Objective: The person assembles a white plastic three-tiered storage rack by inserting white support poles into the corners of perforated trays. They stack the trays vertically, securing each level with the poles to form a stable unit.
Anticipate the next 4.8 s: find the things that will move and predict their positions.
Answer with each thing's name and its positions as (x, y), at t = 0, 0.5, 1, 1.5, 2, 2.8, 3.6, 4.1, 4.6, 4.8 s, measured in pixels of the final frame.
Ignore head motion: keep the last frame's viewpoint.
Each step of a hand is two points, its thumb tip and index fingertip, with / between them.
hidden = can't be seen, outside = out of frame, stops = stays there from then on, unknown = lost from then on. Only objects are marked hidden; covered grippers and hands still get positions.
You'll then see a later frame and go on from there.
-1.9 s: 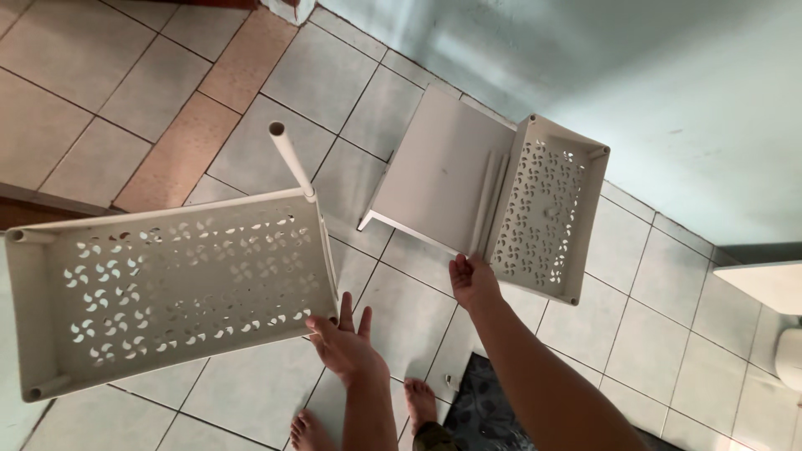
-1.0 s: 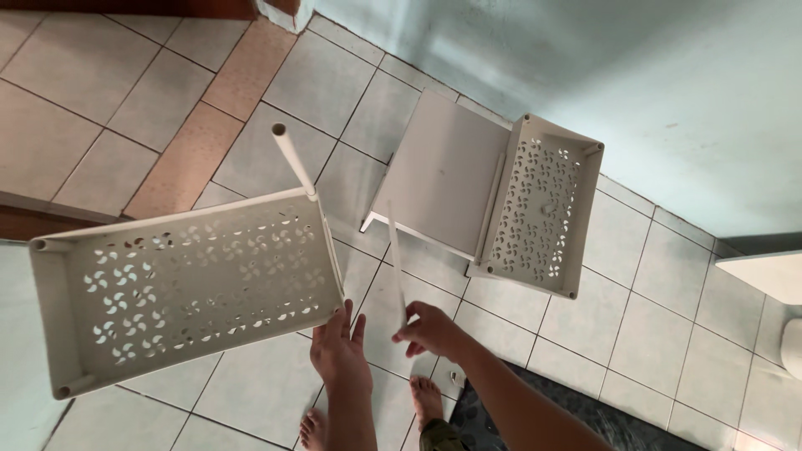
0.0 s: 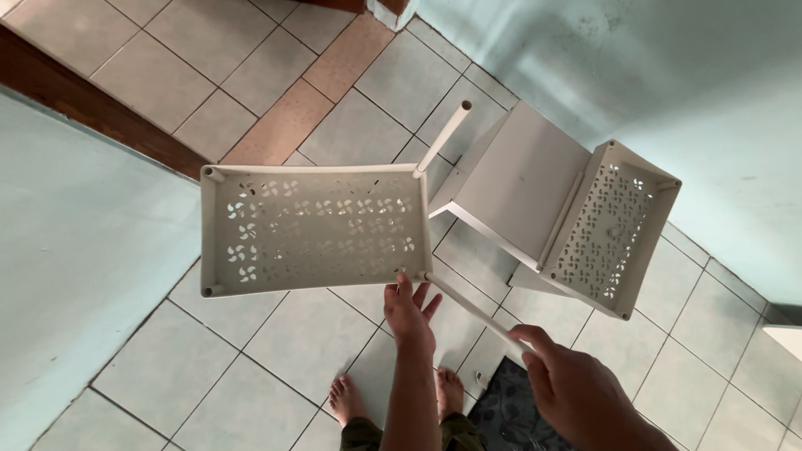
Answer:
white tiered storage rack: (316, 231) (307, 239) (310, 244) (305, 243) (293, 242) (285, 253) (315, 247) (296, 264) (309, 258) (309, 258)
white support pole: (482, 317) (446, 299) (461, 287) hidden hidden hidden (439, 266) (467, 152) stops
left hand: (398, 276)/(403, 271) (419, 279)/(413, 268) (427, 282)/(419, 268) (419, 280)/(417, 267) (401, 279)/(403, 268) (385, 275)/(389, 268) (352, 280)/(348, 270) (363, 265)/(371, 253) (406, 254)/(421, 242) (493, 255)/(486, 251)
right hand: (521, 359)/(512, 332) (464, 365)/(464, 345) (491, 323)/(495, 316) (438, 344)/(448, 295) (443, 365)/(445, 334) (442, 325)/(436, 302) (453, 235)/(465, 248) (526, 328)/(516, 337) (565, 300)/(553, 315) (550, 292)/(545, 289)

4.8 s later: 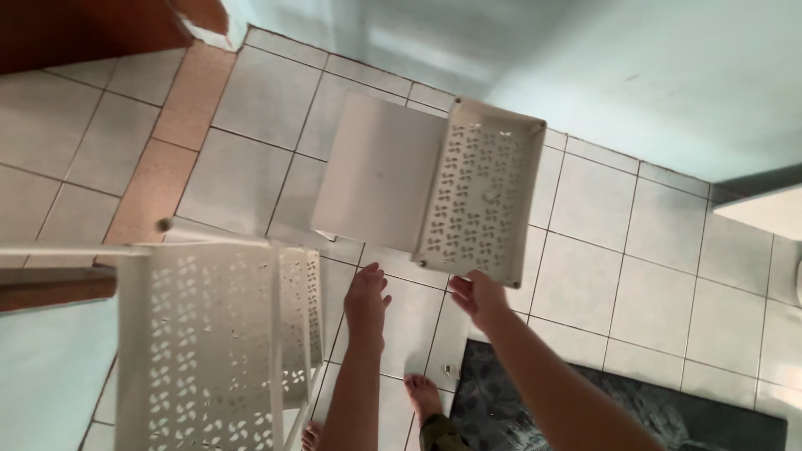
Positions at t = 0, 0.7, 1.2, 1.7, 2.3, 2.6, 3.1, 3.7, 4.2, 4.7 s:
white tiered storage rack: (213, 345) (213, 345) (213, 345) (213, 345) (213, 345) (213, 345) (274, 298) (232, 309) (240, 292) (231, 300)
white perforated tray: (480, 193) (487, 169) (463, 178) (473, 185) (457, 169) stops
white support pole: (439, 214) (439, 214) (412, 195) (384, 229) (382, 291) (354, 289) (250, 378) (174, 365) outside outside
left hand: (378, 275)/(379, 267) (402, 233)/(398, 257) (401, 257)/(405, 260) (383, 286)/(393, 286) (397, 363)/(404, 356) (290, 416)/(290, 407) (192, 442)/(203, 417) outside/(226, 433) outside/(278, 420) outside/(270, 416)
right hand: (470, 275)/(466, 273) (460, 265)/(453, 264) (466, 265)/(458, 268) (475, 267)/(464, 273) (386, 340)/(380, 347) (380, 317)/(380, 326) (301, 382)/(314, 371) (259, 362)/(277, 337) outside outside

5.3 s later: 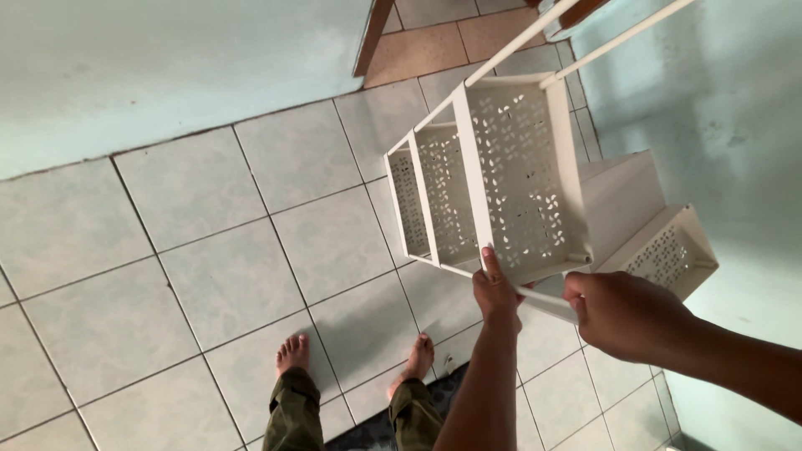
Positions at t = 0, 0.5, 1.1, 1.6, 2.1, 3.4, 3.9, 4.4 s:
white tiered storage rack: (504, 182) (496, 177) (500, 157) (500, 153) (492, 148) (447, 131) stops
white perforated tray: (664, 257) (664, 257) (664, 257) (664, 257) (664, 257) (664, 257) (666, 257) (635, 235)
white support pole: (551, 302) (534, 287) (522, 254) (501, 250) (511, 247) (471, 160) hidden hidden
small white table: (620, 203) (620, 203) (620, 203) (620, 203) (620, 203) (620, 203) (620, 203) (631, 230)
left hand: (486, 247)/(505, 262) (469, 243)/(480, 251) (461, 223)/(468, 225) (469, 210)/(461, 219) (473, 213)/(468, 220) (561, 271)/(553, 258) (661, 262)/(647, 240) (632, 239)/(608, 211)
right hand: (575, 306)/(574, 304) (567, 308)/(565, 304) (567, 275)/(573, 274) (543, 269)/(546, 260) (547, 268)/(552, 266) (603, 344)/(618, 336) (645, 326)/(644, 324) (641, 326)/(632, 332)

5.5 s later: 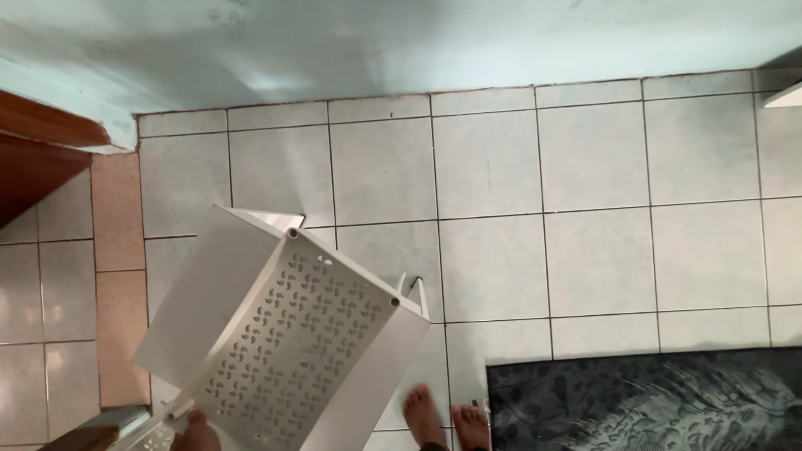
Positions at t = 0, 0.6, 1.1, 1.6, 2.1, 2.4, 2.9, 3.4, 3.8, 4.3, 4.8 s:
white perforated tray: (294, 345) (300, 346) (301, 346) (310, 331) (253, 350) (240, 356) (233, 351) (231, 358) (290, 316) (297, 316) (273, 319)
white support pole: (401, 283) (409, 291) (415, 298) (431, 295) (456, 290) (450, 283) (445, 283) (473, 319) (470, 322) (463, 350) (322, 396)
small white table: (244, 313) (217, 249) stops
left hand: (194, 404)/(194, 410) (200, 412)/(198, 425) (175, 429)/(149, 436) (412, 298)/(408, 287) (310, 233)/(305, 253) (316, 231)/(307, 259) (357, 250)/(365, 209) (335, 242)/(341, 203) (391, 300)/(399, 255) (388, 314)/(382, 286) (207, 405)/(226, 383)
right hand: (443, 397)/(443, 385) (442, 404)/(441, 391) (404, 277)/(408, 293) (417, 277)/(412, 267) (398, 260)/(385, 273) (392, 257)/(378, 271) (404, 253)/(389, 266) (438, 279)/(425, 293) (440, 287)/(426, 297) (415, 348)/(405, 341) outside/(264, 446)

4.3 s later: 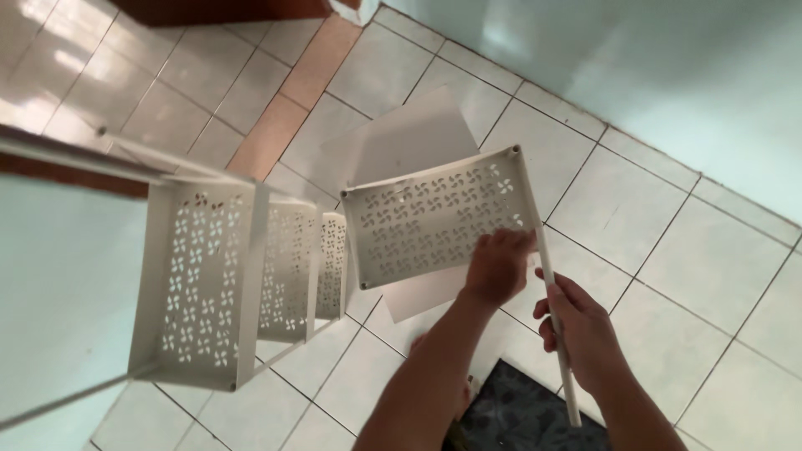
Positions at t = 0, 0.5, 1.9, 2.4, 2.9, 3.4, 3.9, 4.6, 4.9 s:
white tiered storage rack: (226, 278) (226, 278) (259, 257) (252, 273) (259, 268) (260, 256) (272, 254) (292, 229) (292, 241)
white support pole: (556, 323) (367, 308) (204, 426) (184, 442) (206, 426) (207, 420) (196, 436) (172, 441) (178, 441)
left hand: (523, 258)/(535, 235) (370, 231)/(387, 227) (285, 356)/(303, 335) (248, 365)/(291, 339) (259, 354)/(297, 328) (268, 350)/(304, 324) (277, 336)/(302, 325) (300, 317)/(319, 304) (296, 324)/(314, 309)
right hand: (553, 288)/(537, 282) (400, 287)/(391, 285) (215, 442)/(222, 415) (195, 444)/(196, 441) (219, 437)/(224, 441) (215, 414)/(234, 405) (226, 427)/(227, 414) (218, 418)/(231, 410) (248, 429)/(256, 431)

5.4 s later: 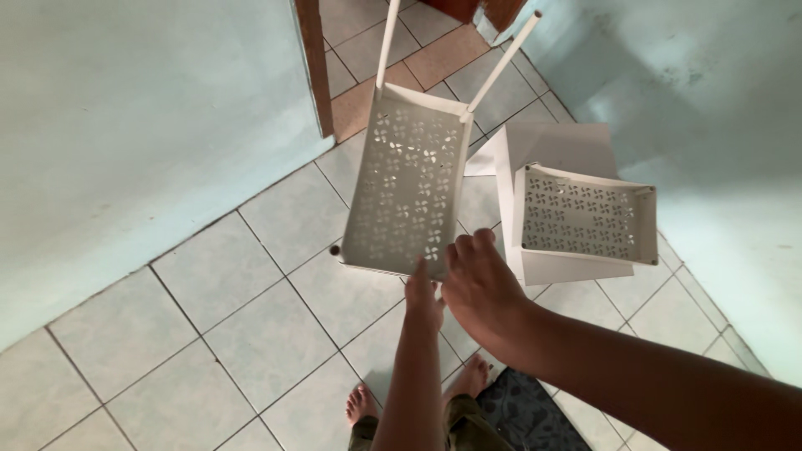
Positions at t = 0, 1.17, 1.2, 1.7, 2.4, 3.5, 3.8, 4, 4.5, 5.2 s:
white tiered storage rack: (407, 182) (395, 159) (392, 160) (398, 156) (399, 155) (397, 181) (397, 182) (399, 176) (358, 166) (403, 171)
white support pole: (337, 253) (372, 251) (370, 252) (405, 244) (448, 258) (503, 134) stops
white support pole: (388, 41) (388, 41) (388, 41) (388, 41) (388, 41) (388, 41) (356, 278) (370, 275) (408, 264) (512, 235)
left hand: (420, 261)/(427, 264) (388, 266)/(389, 260) (388, 266)/(389, 260) (383, 214)/(389, 221) (402, 227)/(408, 227) (340, 276)/(349, 276) (330, 215)/(345, 226) (323, 225)/(344, 229) (336, 250)/(348, 253) (374, 285)/(379, 287)
right hand: (483, 301)/(486, 286) (351, 232)/(366, 262) (347, 236)/(365, 264) (389, 269)/(406, 263) (422, 248)/(419, 259) (374, 287)/(354, 251) (336, 291)/(360, 287) (346, 279)/(364, 285) (385, 253)/(382, 257) (452, 269)/(462, 273)

